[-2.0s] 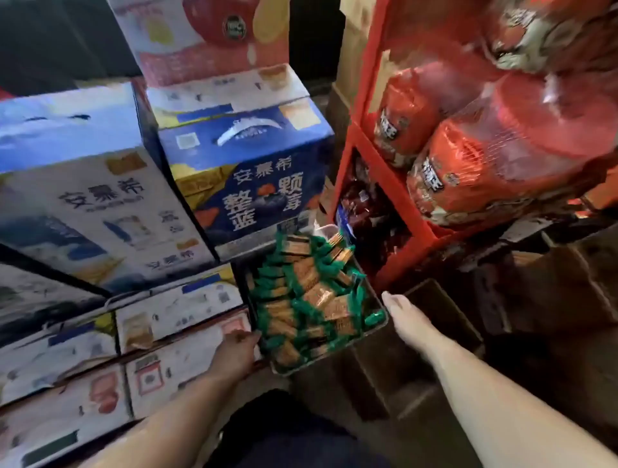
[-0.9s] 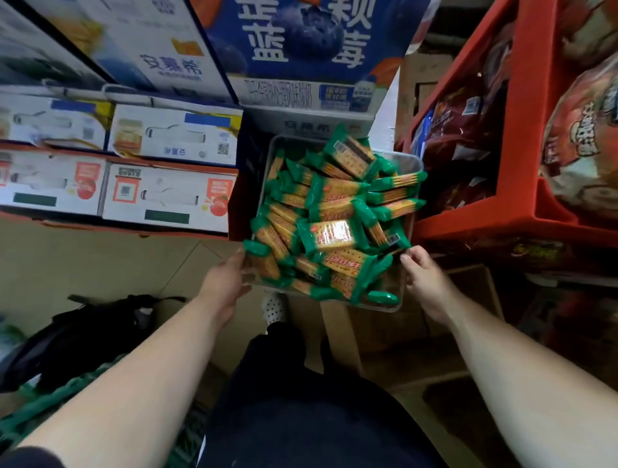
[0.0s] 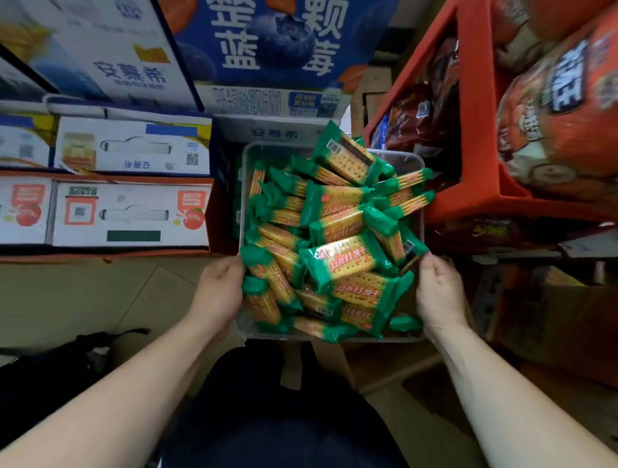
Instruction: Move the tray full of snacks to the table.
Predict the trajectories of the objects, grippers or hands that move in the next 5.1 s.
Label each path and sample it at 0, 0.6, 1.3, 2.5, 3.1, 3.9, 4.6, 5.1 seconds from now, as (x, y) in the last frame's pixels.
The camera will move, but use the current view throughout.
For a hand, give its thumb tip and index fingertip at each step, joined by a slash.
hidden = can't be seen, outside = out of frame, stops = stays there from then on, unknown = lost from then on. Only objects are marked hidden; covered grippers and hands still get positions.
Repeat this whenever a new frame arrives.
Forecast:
clear plastic tray of green snack packets: (333, 243) (292, 334) outside outside hidden hidden hidden hidden
left hand: (240, 259)/(259, 276) (138, 414)/(176, 424) outside unknown
right hand: (425, 255)/(409, 272) (433, 304)/(418, 333) outside outside unknown

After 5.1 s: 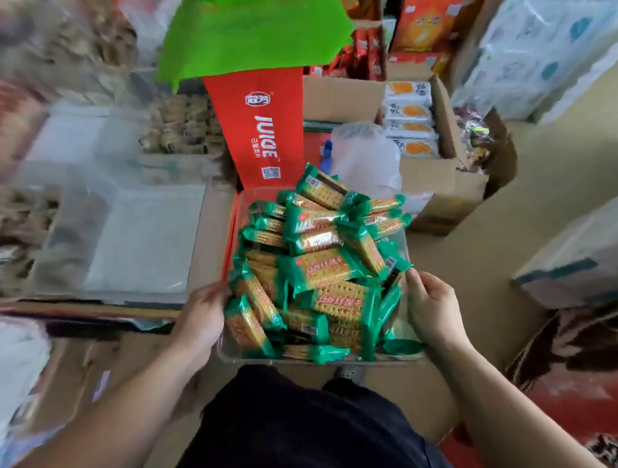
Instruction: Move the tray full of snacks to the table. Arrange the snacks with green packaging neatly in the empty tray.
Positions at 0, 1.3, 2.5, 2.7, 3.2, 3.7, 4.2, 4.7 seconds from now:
clear plastic tray of green snack packets: (321, 273) (277, 252) (273, 248) stops
pair of green cracker packets: hidden (214, 270) (247, 247) (229, 243) (201, 226) (159, 236) (91, 246) (169, 267)
small bunch of green cracker packets: hidden hidden hidden hidden (269, 265) (255, 241) (239, 217) (206, 234)
single green cracker packet: (364, 249) (364, 249) (298, 220) (282, 203) (190, 183) (190, 183) hidden hidden
left hand: (233, 287)/(249, 300) (231, 288)/(224, 274) (257, 261)/(249, 225) (241, 261)/(229, 238) (214, 242)/(199, 231) (167, 239)/(158, 229) (108, 251)/(85, 245) (163, 277)/(163, 264)
right hand: (409, 270)/(397, 288) (344, 247)/(340, 270) (296, 240)/(298, 234) (295, 233)/(306, 238) (263, 286)/(274, 252) (259, 258)/(249, 233) (232, 244)/(232, 197) (185, 254)/(208, 219)

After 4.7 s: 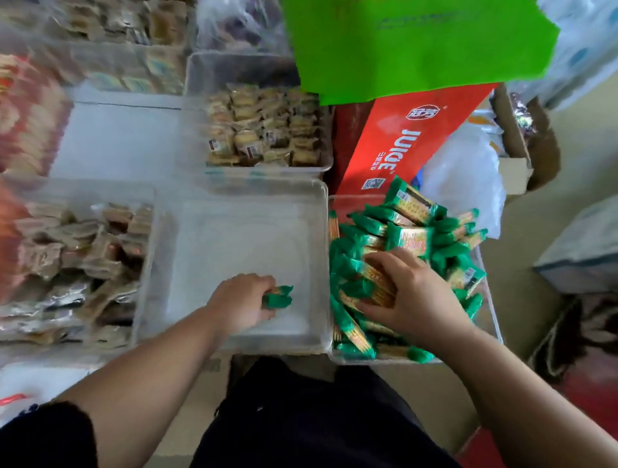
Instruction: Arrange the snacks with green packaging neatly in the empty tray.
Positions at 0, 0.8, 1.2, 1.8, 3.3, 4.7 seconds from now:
pair of green cracker packets: (270, 297) (275, 322) (284, 329) stops
small bunch of green cracker packets: (372, 280) (262, 275) (264, 295) (283, 292) (287, 295) (283, 308)
large bunch of green cracker packets: hidden (372, 235) (372, 235) (372, 235) (345, 203) (268, 230)
left hand: (274, 313)/(269, 297) (246, 320)/(249, 317) (267, 279)/(260, 281) (272, 298)/(271, 288) (273, 286)/(273, 284) (277, 265)/(275, 254)
right hand: (354, 306)/(364, 259) (270, 291)/(265, 262) (279, 306)/(268, 262) (366, 257)/(397, 206) (335, 227)/(359, 181) (271, 246)/(278, 202)

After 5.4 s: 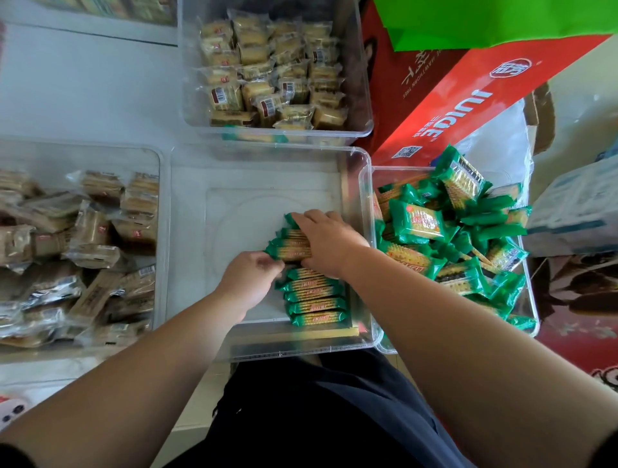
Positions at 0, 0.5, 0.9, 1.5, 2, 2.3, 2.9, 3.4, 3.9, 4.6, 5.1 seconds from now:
large bunch of green cracker packets: (294, 245) (311, 243) (312, 244) (309, 252) (310, 252) (312, 252) (314, 253) (316, 251) (315, 258) (313, 266) (313, 266)
handful of green cracker packets: hidden hidden (414, 243) (414, 244) (412, 245) (418, 245) (416, 246) (414, 247) (428, 238) (297, 203) (316, 224)
left hand: (280, 259)/(281, 272) (309, 255)/(299, 219) (320, 261)/(301, 208) (313, 242)/(300, 227) (299, 234)/(297, 223) (304, 235)/(299, 229) (296, 235)/(301, 228) (299, 243)/(300, 228) (301, 235)/(308, 234) (304, 240)/(290, 233) (295, 211)/(297, 211)
right hand: (307, 261)/(295, 214) (329, 230)/(321, 203) (389, 270)/(410, 196) (396, 273)/(416, 206) (394, 279)/(412, 205) (400, 267)/(413, 197) (408, 273)/(415, 208) (402, 272)/(416, 220) (423, 262)/(439, 230) (308, 197)/(297, 182) (367, 184)/(361, 172)

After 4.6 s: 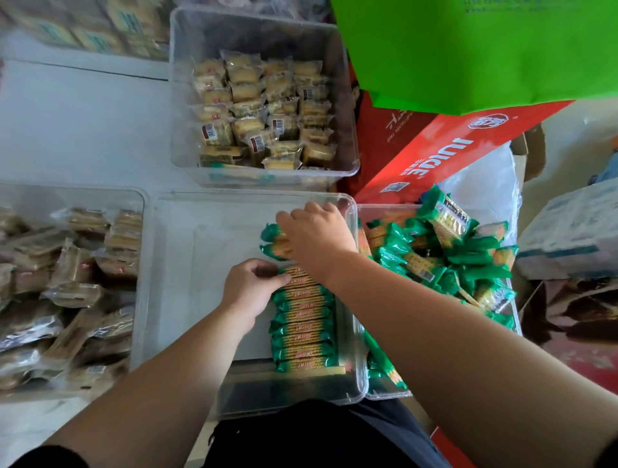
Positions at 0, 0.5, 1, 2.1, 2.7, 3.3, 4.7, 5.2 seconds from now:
handful of green cracker packets: (283, 241) (303, 259) (298, 260) (298, 257) (299, 257) (298, 264) (304, 269) (304, 269)
handful of green cracker packets: hidden (392, 310) (395, 309) (407, 320) (389, 316) (278, 228) (292, 228) (292, 231)
left hand: (291, 276)/(278, 267) (283, 246)/(285, 245) (296, 273)/(279, 240) (287, 265)/(285, 242) (287, 263)/(288, 244) (291, 268)/(287, 249) (286, 247)/(274, 242) (286, 249)/(281, 242)
right hand: (294, 235)/(284, 219) (352, 227)/(346, 214) (377, 311)/(391, 255) (409, 334)/(401, 293) (375, 346)/(392, 286) (301, 236)/(278, 204) (313, 238)/(328, 237) (317, 239)/(326, 238)

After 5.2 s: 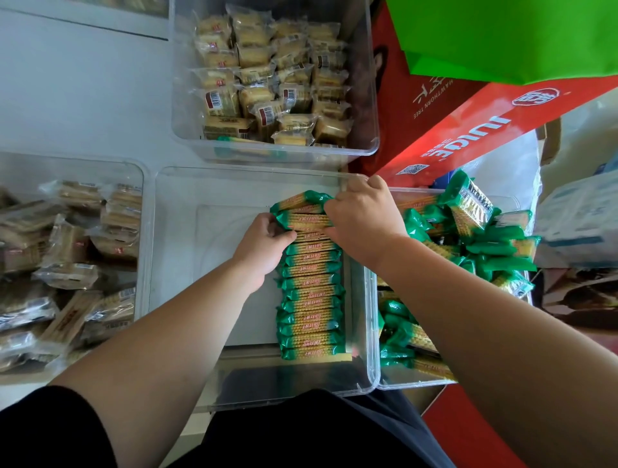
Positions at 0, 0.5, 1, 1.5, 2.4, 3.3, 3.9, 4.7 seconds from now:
handful of green cracker packets: (303, 213) (302, 212) (297, 212) (309, 215) (315, 214) stops
left hand: (295, 232)/(289, 224) (306, 233)/(284, 222) (308, 222)/(281, 218) (310, 222)/(281, 206) (336, 256)/(329, 211) (311, 252)/(299, 227) (299, 288)/(301, 280) (388, 312)/(385, 285)
right hand: (329, 223)/(339, 222) (332, 218)/(336, 223) (332, 235)/(305, 195) (339, 235)/(330, 197) (360, 243)/(376, 199) (366, 238)/(379, 203) (364, 237)/(377, 198) (506, 271)/(523, 241)

